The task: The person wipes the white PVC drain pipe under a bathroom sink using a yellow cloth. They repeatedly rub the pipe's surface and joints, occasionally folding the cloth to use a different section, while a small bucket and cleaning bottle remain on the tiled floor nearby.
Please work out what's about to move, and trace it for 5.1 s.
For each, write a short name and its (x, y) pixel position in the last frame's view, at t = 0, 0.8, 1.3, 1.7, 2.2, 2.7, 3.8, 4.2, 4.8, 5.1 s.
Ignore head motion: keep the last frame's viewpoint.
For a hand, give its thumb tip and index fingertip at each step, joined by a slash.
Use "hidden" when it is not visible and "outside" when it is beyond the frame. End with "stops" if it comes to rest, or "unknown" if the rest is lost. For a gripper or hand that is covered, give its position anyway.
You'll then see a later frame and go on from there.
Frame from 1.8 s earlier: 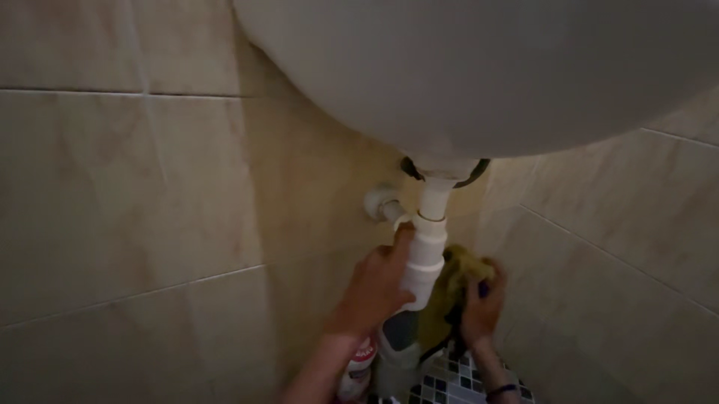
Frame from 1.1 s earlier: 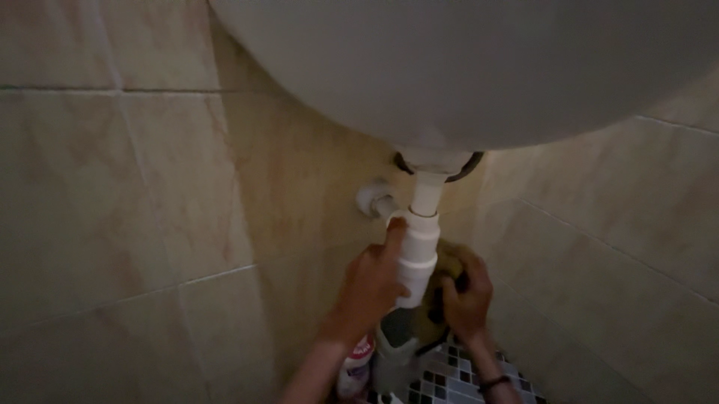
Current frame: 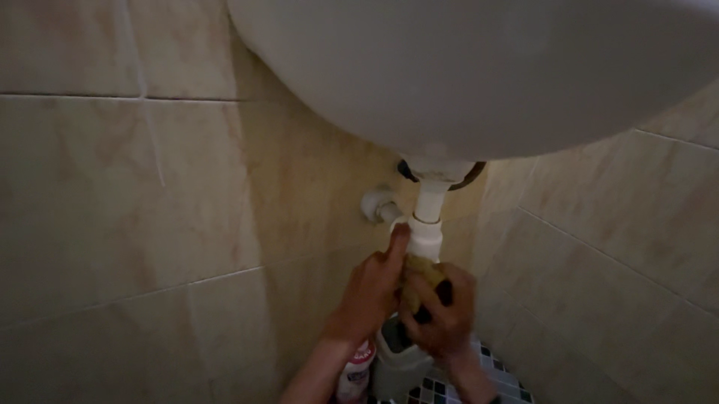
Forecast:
yellow cloth with black trim: (424, 286) (423, 286) (434, 285) (440, 279) (418, 316) (422, 320) (424, 307) (433, 290) (420, 312) (430, 294)
left hand: (402, 284)/(404, 225) (409, 288)/(400, 218) (408, 293)/(400, 220) (403, 293)/(402, 221) (398, 292)/(402, 219) (386, 288)/(401, 221) (392, 289)/(403, 221) (385, 291)/(401, 221) (395, 290)/(399, 222) (391, 289)/(401, 222)
right hand: (411, 297)/(425, 275) (412, 292)/(427, 274) (421, 285)/(435, 268) (427, 275)/(437, 256) (407, 312)/(413, 296) (414, 328)/(414, 307) (413, 312)/(418, 292) (420, 300)/(423, 274) (410, 320)/(411, 295) (417, 299)/(416, 279)

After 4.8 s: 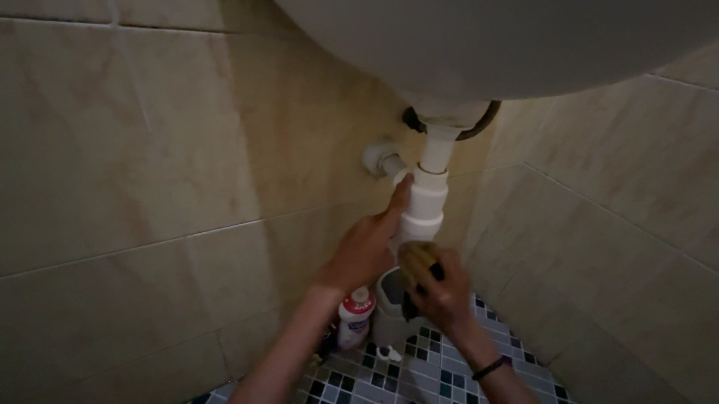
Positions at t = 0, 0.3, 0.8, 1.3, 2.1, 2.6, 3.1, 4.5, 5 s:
yellow cloth with black trim: (419, 267) (431, 249) (407, 280) (405, 289) (448, 262) (408, 286) (422, 249) (415, 261) (429, 258)
left hand: (396, 245)/(405, 174) (391, 244)/(407, 175) (392, 239)/(407, 175) (384, 240)/(405, 174) (388, 242)/(409, 176) (392, 239)/(408, 176) (391, 239)/(409, 174) (404, 257)/(402, 173) (403, 234)/(401, 232)
right hand: (408, 274)/(411, 251) (417, 254)/(418, 234) (400, 281)/(402, 263) (399, 288)/(402, 267) (458, 253)/(473, 234) (419, 272)/(428, 256) (421, 246)/(434, 230) (410, 256)/(417, 243) (413, 267)/(419, 242)

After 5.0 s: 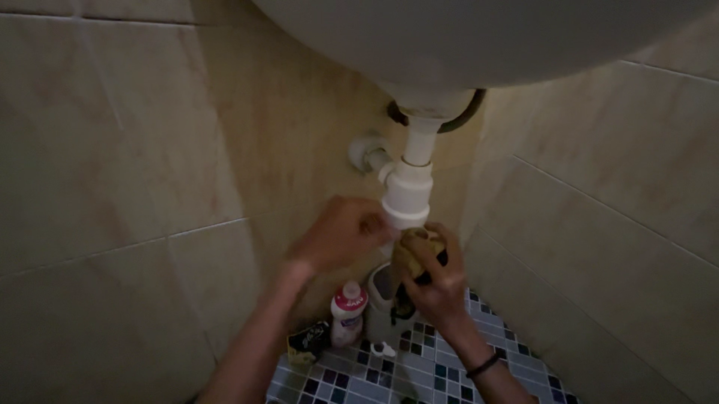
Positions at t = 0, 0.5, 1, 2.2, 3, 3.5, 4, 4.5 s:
yellow cloth with black trim: (417, 256) (413, 276) (394, 319) (392, 294) (395, 272) (394, 299) (392, 311) (395, 313)
left hand: (388, 233)/(386, 230) (416, 234)/(419, 233) (424, 254)/(425, 257) (400, 230)/(401, 238) (394, 229)/(385, 227) (386, 262)/(378, 252) (386, 283)/(385, 257) (393, 307)/(383, 279)
right hand: (401, 265)/(406, 240) (391, 312)/(402, 289) (414, 277)/(431, 249) (418, 249)/(413, 257) (432, 227)/(432, 227) (422, 272)/(426, 257) (433, 296)/(416, 256) (432, 279)/(431, 275)

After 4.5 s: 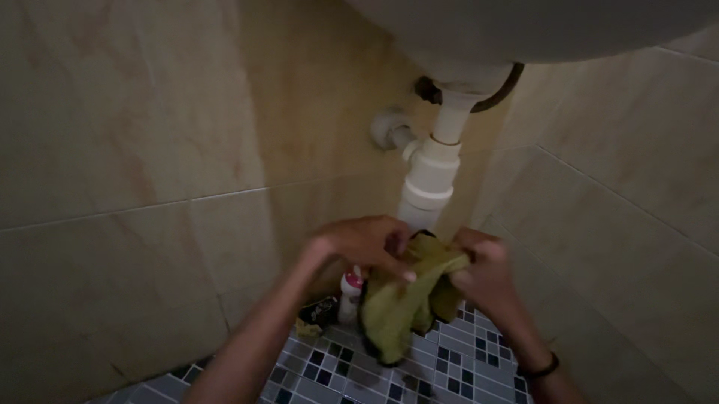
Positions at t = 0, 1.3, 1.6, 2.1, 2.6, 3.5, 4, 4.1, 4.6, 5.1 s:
yellow cloth with black trim: (408, 292) (361, 310) (357, 285) (413, 313) (443, 316) (397, 321) (376, 314) (383, 314) (453, 313) (445, 291)
left hand: (408, 285)/(398, 257) (389, 255)/(397, 214) (372, 264)/(384, 215) (405, 253)/(415, 219) (438, 284)/(443, 240) (407, 279)/(408, 269) (420, 257)/(421, 247) (428, 258)/(426, 245) (437, 247)/(435, 245) (439, 231)/(436, 235)
right hand: (449, 261)/(449, 257) (418, 317)/(409, 281) (413, 295)/(437, 269) (426, 283)/(429, 255) (480, 277)/(474, 267) (435, 262)/(449, 253) (438, 262)/(434, 249) (442, 265)/(438, 251) (506, 270)/(496, 264) (499, 248)/(486, 250)

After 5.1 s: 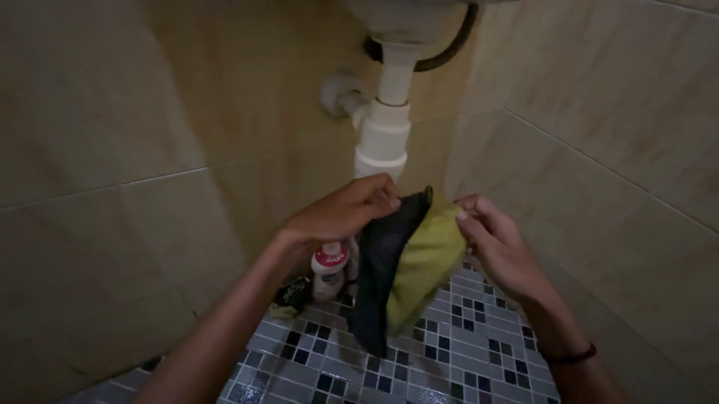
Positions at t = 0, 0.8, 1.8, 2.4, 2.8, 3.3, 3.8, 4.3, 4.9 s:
yellow cloth with black trim: (407, 265) (360, 288) (446, 262) (375, 212) (377, 205) (370, 223) (381, 202) (386, 210) (385, 230)
left hand: (396, 202)/(394, 208) (380, 240)/(368, 227) (387, 275)/(387, 249) (306, 131)/(306, 129) (312, 136)/(309, 131) (344, 144)/(343, 143) (346, 146)/(357, 139) (392, 178)/(374, 136) (400, 179)/(374, 136)
right hand: (460, 216)/(448, 219) (410, 227)/(408, 223) (534, 187)/(523, 190) (502, 166)/(492, 165) (459, 152)/(458, 163) (414, 164)/(416, 168) (450, 151)/(436, 151) (469, 158)/(454, 160) (460, 188)/(451, 192)

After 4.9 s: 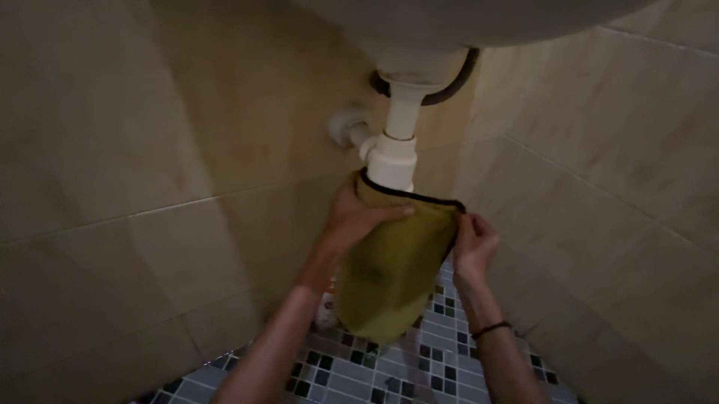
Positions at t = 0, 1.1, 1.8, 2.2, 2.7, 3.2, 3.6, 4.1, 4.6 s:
yellow cloth with black trim: (393, 258) (351, 268) (251, 320) (225, 293) (271, 297) (348, 280) (365, 299) (371, 273) (367, 284)
left hand: (409, 210)/(382, 168) (289, 228)/(272, 215) (230, 244)/(262, 239) (248, 236)/(269, 182) (254, 235)/(275, 178) (267, 243)/(271, 232) (281, 253)/(279, 240) (270, 249)/(271, 237) (272, 250)/(274, 239)
right hand: (466, 215)/(457, 219) (450, 184)/(446, 175) (324, 241)/(314, 213) (339, 264)/(334, 270) (336, 288)/(331, 274) (415, 283)/(424, 255) (449, 281)/(461, 246) (465, 257)/(462, 246) (462, 256)/(462, 244)

